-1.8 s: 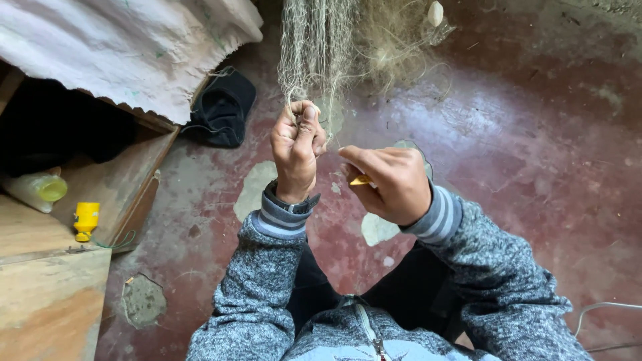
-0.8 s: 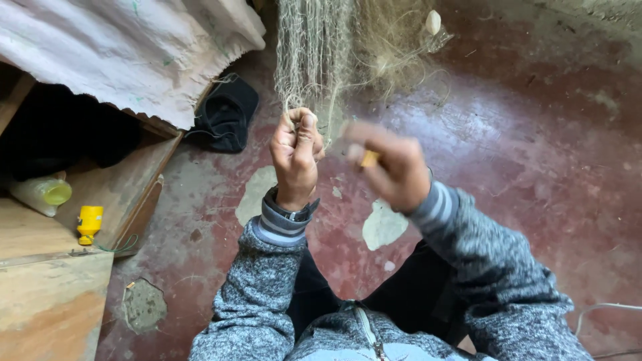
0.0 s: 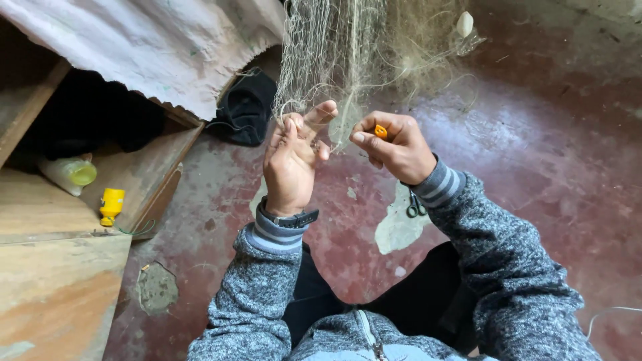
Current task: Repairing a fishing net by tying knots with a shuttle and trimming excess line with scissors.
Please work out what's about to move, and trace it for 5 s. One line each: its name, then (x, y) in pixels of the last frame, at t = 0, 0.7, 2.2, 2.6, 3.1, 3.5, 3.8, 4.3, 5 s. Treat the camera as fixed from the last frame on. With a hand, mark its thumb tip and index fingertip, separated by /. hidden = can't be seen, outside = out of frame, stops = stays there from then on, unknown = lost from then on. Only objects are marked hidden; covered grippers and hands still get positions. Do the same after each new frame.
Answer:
yellow netting shuttle: (380, 131) (380, 135) (424, 196) (288, 148) (353, 84) (336, 119) (339, 107) (333, 109) (336, 104)
pale fishing net: (329, 60) (342, 56) (336, 57) (321, 51) (316, 56) (338, 50) (335, 47) (331, 46) (340, 43)
left hand: (289, 120)/(301, 129) (317, 124)/(321, 128) (328, 134)/(314, 127) (299, 132)/(287, 121) (289, 114)/(278, 106) (308, 106)/(298, 93) (303, 103)/(296, 91) (303, 105)/(296, 91) (316, 101)/(310, 88)
right hand: (357, 138)/(357, 138) (356, 138)/(353, 128) (385, 175)/(360, 154) (279, 154)/(255, 153) (352, 88)/(348, 83) (350, 112)/(330, 111) (338, 104)/(329, 99) (331, 108)/(324, 102) (344, 108)/(343, 111)

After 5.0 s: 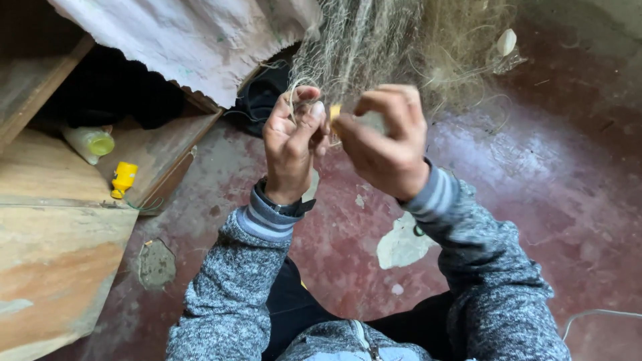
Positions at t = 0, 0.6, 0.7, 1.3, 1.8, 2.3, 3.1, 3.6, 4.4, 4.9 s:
yellow netting shuttle: (335, 113) (367, 135) (366, 145) (388, 104) (394, 115) (404, 133) (362, 218) (354, 236) (382, 135) (395, 147)
pale fishing net: (351, 48) (347, 57) (349, 58) (346, 58) (351, 58) (348, 58) (354, 61) (361, 63) (345, 60) (333, 82)
left hand: (319, 106)/(315, 92) (308, 110)/(317, 92) (308, 111)/(315, 92) (305, 112)/(312, 94) (301, 112)/(308, 103) (303, 126)/(310, 116) (328, 129)/(327, 117) (341, 124)/(341, 131) (273, 116)/(288, 116) (283, 135)/(303, 134)
right hand: (344, 119)/(342, 121) (366, 142)/(355, 132) (355, 152)/(342, 147) (362, 116)/(365, 120) (371, 133)/(377, 141) (368, 135)/(376, 100) (347, 223)/(347, 231) (337, 238)/(334, 254) (348, 141)/(348, 141) (364, 142)/(361, 141)

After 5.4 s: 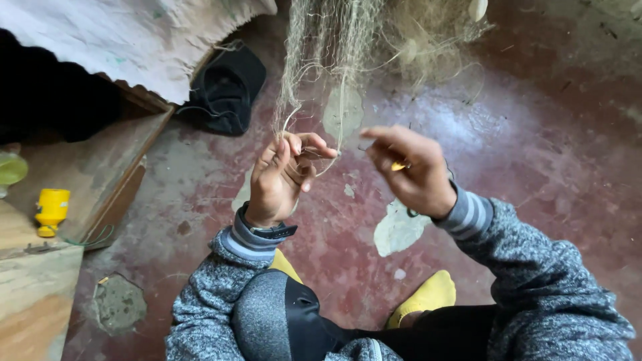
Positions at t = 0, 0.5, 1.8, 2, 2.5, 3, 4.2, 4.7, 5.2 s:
yellow netting shuttle: (399, 166) (423, 276) (442, 311) stops
black-handled scissors: (412, 212) (412, 212) (411, 194) (406, 197) (403, 146) (363, 140) stops
pale fishing net: (326, 60) (328, 72) stops
left hand: (285, 139)/(297, 157) (301, 156)/(301, 166) (296, 145)/(299, 155) (299, 145)/(302, 155) (311, 160)/(308, 165) (310, 166)/(307, 172) stops
right hand: (372, 150)/(365, 133) (388, 240)/(366, 225) (413, 214)/(418, 200) (415, 214)/(414, 198) (422, 154)/(415, 130) (391, 141)/(379, 126) stops

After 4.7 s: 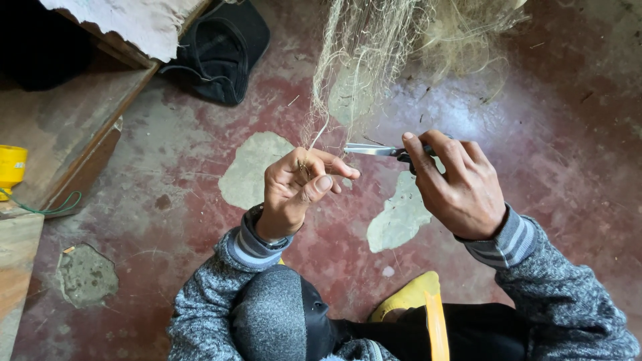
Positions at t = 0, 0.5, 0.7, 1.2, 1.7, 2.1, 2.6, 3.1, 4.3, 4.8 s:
black-handled scissors: (390, 151) (392, 153) (391, 156) (392, 167) (395, 180) (393, 186) (391, 192) (390, 191) (473, 192) (418, 245)
pale fishing net: (359, 58) (360, 57) (361, 57) (361, 58) (358, 58) (357, 59) (358, 60) (360, 60) (354, 59) (339, 55)
left hand: (325, 177)/(322, 184) (326, 178)/(322, 185) (326, 179)/(321, 186) (326, 182)/(320, 189) (322, 183)/(319, 189) (321, 185)/(316, 192) (323, 189)/(318, 196) (325, 190)/(321, 197) (302, 168)/(305, 176) (284, 160)/(288, 169)
right hand: (422, 154)/(409, 137) (421, 156)/(409, 136) (418, 157)/(406, 137) (413, 160)/(402, 142) (419, 162)/(407, 144) (414, 168)/(403, 148) (412, 169)/(401, 148) (409, 170)/(399, 149) (460, 192)/(465, 168) (422, 207)/(427, 193)

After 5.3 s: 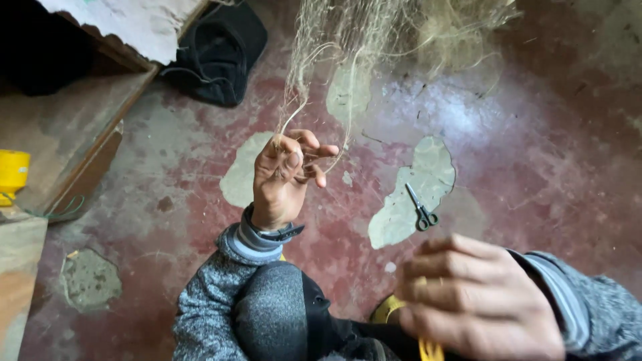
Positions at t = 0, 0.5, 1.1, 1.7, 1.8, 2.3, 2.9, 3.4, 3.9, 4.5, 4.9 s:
yellow netting shuttle: (429, 346) (362, 156) (357, 157) (380, 138) (399, 131) (347, 217) (336, 183) (340, 156) (337, 165) (327, 177) (340, 187)
left hand: (298, 158)/(300, 159) (298, 159)/(301, 167) (305, 155)/(308, 158) (303, 163)/(307, 161) (305, 164)/(310, 162) (309, 161)/(316, 155) (286, 158)/(298, 163) (303, 169)/(312, 172) (301, 174)/(311, 178) (282, 163)/(294, 174) (275, 166)/(280, 178)
right hand: (447, 343)/(406, 321) (362, 154)/(352, 165) (367, 156)/(354, 152) (399, 142)/(385, 140) (418, 135)/(404, 131) (368, 204)/(362, 217) (341, 176)/(336, 181) (351, 153)/(341, 159) (351, 155)/(337, 165) (330, 172)/(321, 170) (335, 190)/(328, 186)

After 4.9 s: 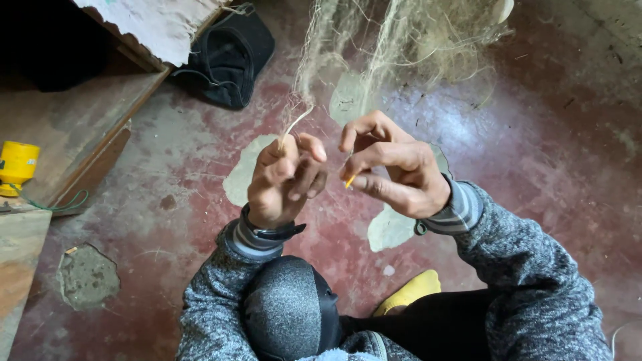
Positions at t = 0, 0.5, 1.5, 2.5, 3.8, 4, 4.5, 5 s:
yellow netting shuttle: (350, 182) (339, 197) (557, 161) (339, 128) (337, 132) (339, 136) (381, 146) (377, 138)
left hand: (289, 159)/(293, 172) (310, 153)/(297, 167) (325, 157)/(327, 144) (311, 140)/(313, 141) (316, 146)/(318, 149) (316, 146)/(318, 149) (322, 145)/(325, 151) (315, 151)/(319, 147)
right hand: (349, 181)/(342, 178) (342, 234)/(342, 248) (535, 168)/(549, 153) (337, 124)/(333, 121) (341, 133)/(335, 132) (335, 137)/(326, 135) (386, 143)/(383, 142) (362, 148)/(360, 145)

